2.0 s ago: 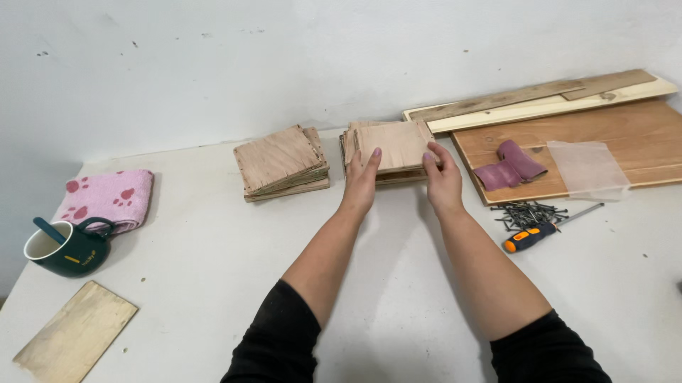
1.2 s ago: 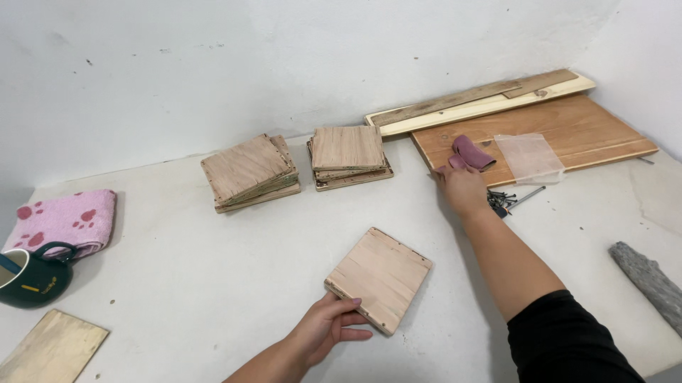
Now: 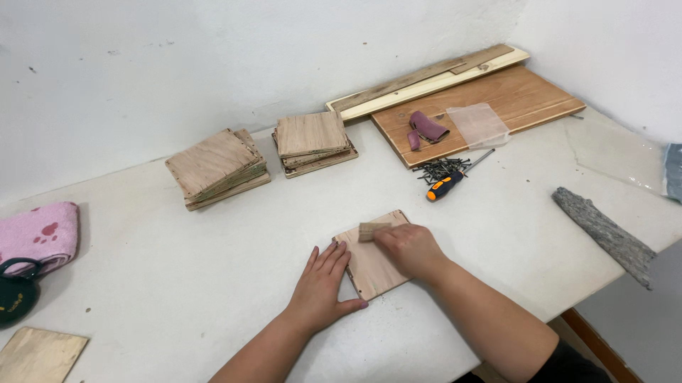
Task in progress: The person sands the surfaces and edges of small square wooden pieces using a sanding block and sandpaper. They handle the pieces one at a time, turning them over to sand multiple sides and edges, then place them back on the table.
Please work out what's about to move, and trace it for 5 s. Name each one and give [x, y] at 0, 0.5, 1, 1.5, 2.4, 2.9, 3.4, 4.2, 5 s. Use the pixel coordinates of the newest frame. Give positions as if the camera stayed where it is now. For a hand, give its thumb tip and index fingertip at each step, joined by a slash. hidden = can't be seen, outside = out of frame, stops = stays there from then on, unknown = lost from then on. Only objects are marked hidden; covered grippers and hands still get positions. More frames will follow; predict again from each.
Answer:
folded sandpaper with brown backing: [374, 232] [357, 259] [375, 223] [387, 221] [356, 257] [350, 273] [374, 226] [388, 225] [385, 232]
right hand: [386, 245]/[374, 236] [366, 275]/[353, 267] [379, 234]/[369, 231] [395, 232]/[393, 233] [364, 267]/[362, 261] [355, 292]/[355, 283] [384, 242]/[371, 232] [397, 236]/[391, 232] [398, 248]/[384, 240]

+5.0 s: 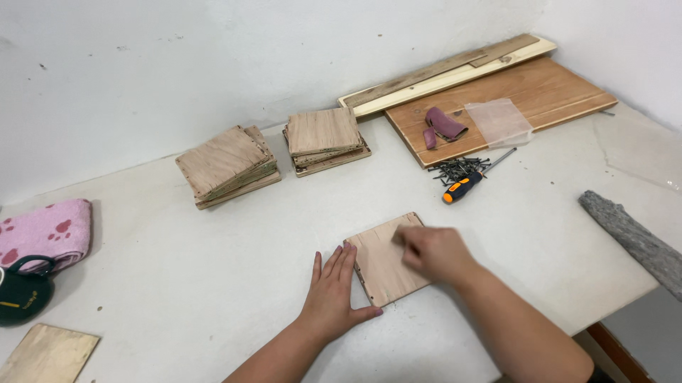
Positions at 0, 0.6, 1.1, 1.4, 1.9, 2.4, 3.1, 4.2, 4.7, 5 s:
folded sandpaper with brown backing: [400, 236] [362, 259] [406, 219] [366, 262] [385, 237] [408, 233] [388, 233] [393, 240] [390, 266] [408, 242]
right hand: [412, 251]/[398, 242] [377, 272]/[360, 264] [413, 231]/[406, 222] [372, 282]/[366, 271] [387, 254]/[377, 236] [408, 242]/[417, 249] [394, 244]/[384, 232] [398, 250]/[406, 257] [396, 282]/[405, 283] [414, 254]/[422, 261]

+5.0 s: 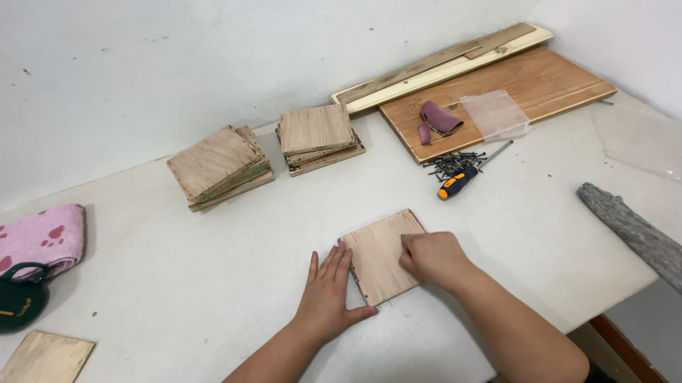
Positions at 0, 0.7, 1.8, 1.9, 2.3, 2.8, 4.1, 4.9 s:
folded sandpaper with brown backing: [405, 239] [378, 245] [387, 252] [403, 264] [379, 241] [424, 284] [391, 258] [413, 268]
left hand: [378, 311]/[350, 250] [378, 310]/[352, 253] [379, 271]/[391, 263] [394, 280]/[402, 276] [373, 257]/[382, 246] [406, 296]/[416, 289] [379, 278]/[385, 276] [404, 276]/[409, 281]
right hand: [411, 252]/[420, 258] [383, 256]/[384, 257] [396, 225]/[388, 215] stops

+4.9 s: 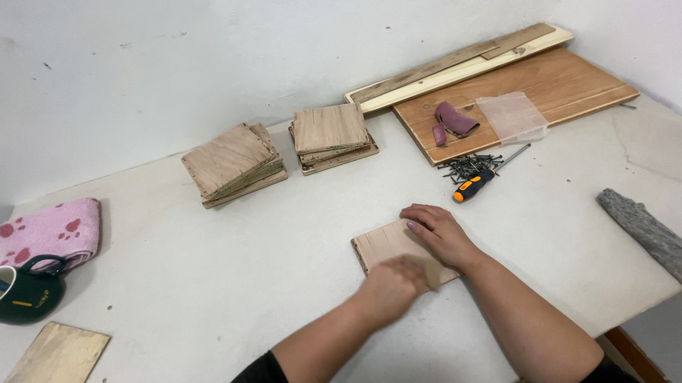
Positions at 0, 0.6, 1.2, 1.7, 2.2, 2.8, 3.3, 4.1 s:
folded sandpaper with brown backing: [425, 272] [424, 266] [413, 261] [410, 245] [437, 272] [437, 273] [403, 246] [416, 257]
left hand: [415, 280]/[420, 285] [410, 278]/[418, 274] [411, 275]/[414, 270] [402, 255]/[405, 252] [426, 285]/[431, 281] [429, 289]/[432, 284] [394, 267]/[401, 256] [403, 271]/[409, 273]

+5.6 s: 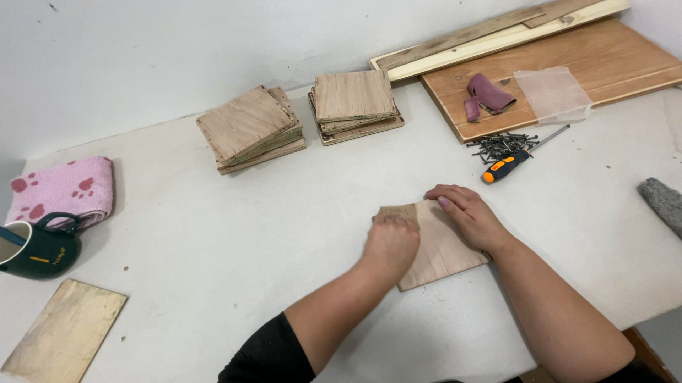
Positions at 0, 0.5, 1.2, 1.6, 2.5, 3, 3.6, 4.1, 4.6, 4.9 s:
folded sandpaper with brown backing: [399, 216] [435, 204] [390, 253] [443, 216] [424, 267] [448, 249] [424, 215] [454, 232] [405, 259] [441, 248]
left hand: [403, 231]/[400, 230] [417, 240]/[409, 204] [405, 290]/[381, 217] [405, 289]/[380, 213] [406, 288]/[380, 213] [404, 290]/[381, 219] [404, 288]/[379, 218] [406, 288]/[381, 214] [399, 281]/[379, 214] [407, 283]/[378, 213]
right hand: [441, 191]/[426, 196] [448, 218]/[444, 211] [404, 264]/[390, 257] [451, 246]/[426, 222] [441, 280]/[425, 263] [454, 271]/[447, 255] [428, 232]/[417, 218] [456, 245]/[450, 234] [405, 278]/[393, 253] [443, 265]/[439, 249]

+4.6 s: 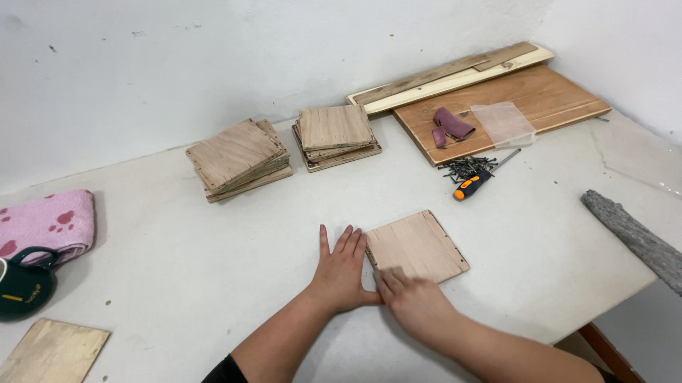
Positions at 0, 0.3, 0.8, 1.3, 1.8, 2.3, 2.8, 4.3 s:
square plywood piece: [415, 255] [414, 256] [415, 257] [414, 255] [423, 239] [417, 239] stops
folded sandpaper with brown backing: [390, 277] [423, 264] [398, 276] [414, 263] [420, 232] [421, 224] [398, 227] [412, 257]
left hand: [387, 297]/[364, 234] [395, 298]/[363, 233] [396, 302]/[361, 234] [396, 301]/[361, 233] [394, 302]/[363, 240] [396, 300]/[379, 243] [396, 291]/[378, 243] [391, 284]/[376, 238]
right hand: [391, 296]/[379, 272] [426, 280]/[421, 266] [407, 300]/[386, 279] [426, 282]/[402, 263] [430, 246]/[419, 231] [423, 239]/[415, 225] [409, 239]/[395, 228] [425, 275]/[411, 261]

